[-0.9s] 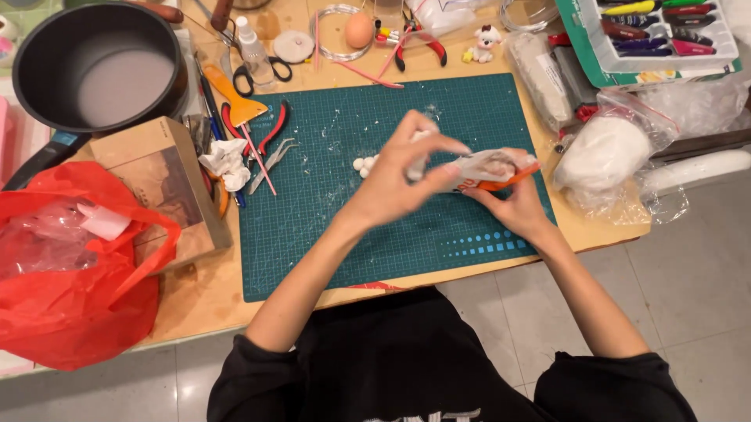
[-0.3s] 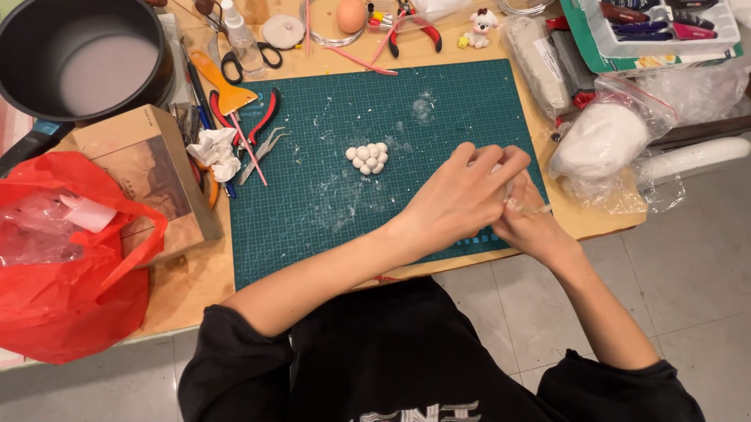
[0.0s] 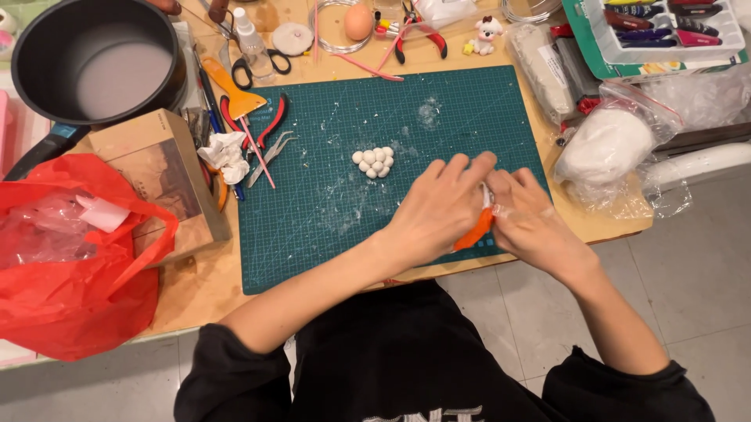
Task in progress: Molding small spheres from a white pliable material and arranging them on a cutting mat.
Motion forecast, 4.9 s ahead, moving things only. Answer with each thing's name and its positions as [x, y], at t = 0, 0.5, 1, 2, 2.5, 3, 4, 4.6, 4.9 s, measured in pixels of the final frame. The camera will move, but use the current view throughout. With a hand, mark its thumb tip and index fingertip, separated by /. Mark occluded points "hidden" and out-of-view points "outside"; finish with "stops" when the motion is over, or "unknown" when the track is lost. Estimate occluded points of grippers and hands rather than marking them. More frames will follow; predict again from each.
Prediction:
orange and white clay packet: [476, 223] [451, 199] [466, 190] [469, 195] [456, 204] [455, 212] [553, 119] [522, 128] [516, 122]
lump of white clay: hidden hidden hidden hidden hidden hidden [379, 111] [376, 104] [360, 96]
left hand: [465, 204]/[472, 182] [456, 209]/[444, 187] [448, 204]/[456, 178] [457, 203]/[464, 194] [427, 205]/[422, 195] [450, 219]/[436, 208] [388, 101]/[384, 74] [390, 115]/[396, 83] [371, 90]/[378, 95]
right hand: [497, 213]/[484, 184] [466, 211]/[460, 182] [480, 199]/[478, 172] [483, 203]/[481, 185] [473, 213]/[464, 187] [470, 214]/[468, 190] [566, 101]/[576, 87] [514, 178]/[504, 118] [507, 155]/[511, 107]

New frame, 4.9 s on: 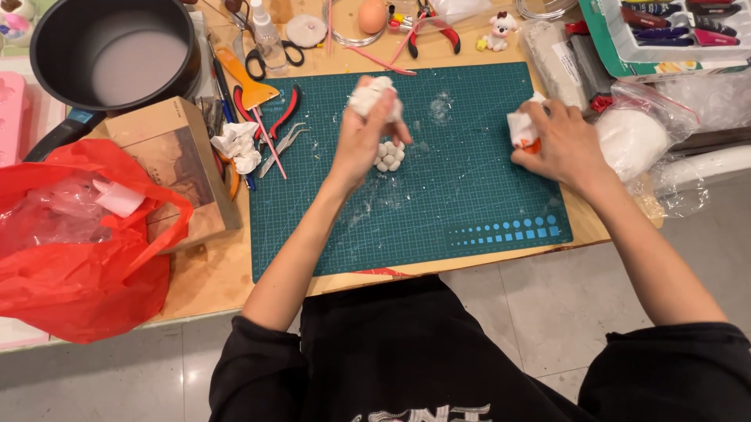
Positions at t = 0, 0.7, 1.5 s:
orange and white clay packet: [529, 127] [518, 126] [547, 133]
lump of white clay: [374, 100] [357, 92] [367, 112]
left hand: [386, 93]/[392, 98] [317, 73]/[374, 94] [354, 90]/[372, 84]
right hand: [519, 159]/[524, 112] [504, 141]/[540, 113] [538, 156]/[521, 123]

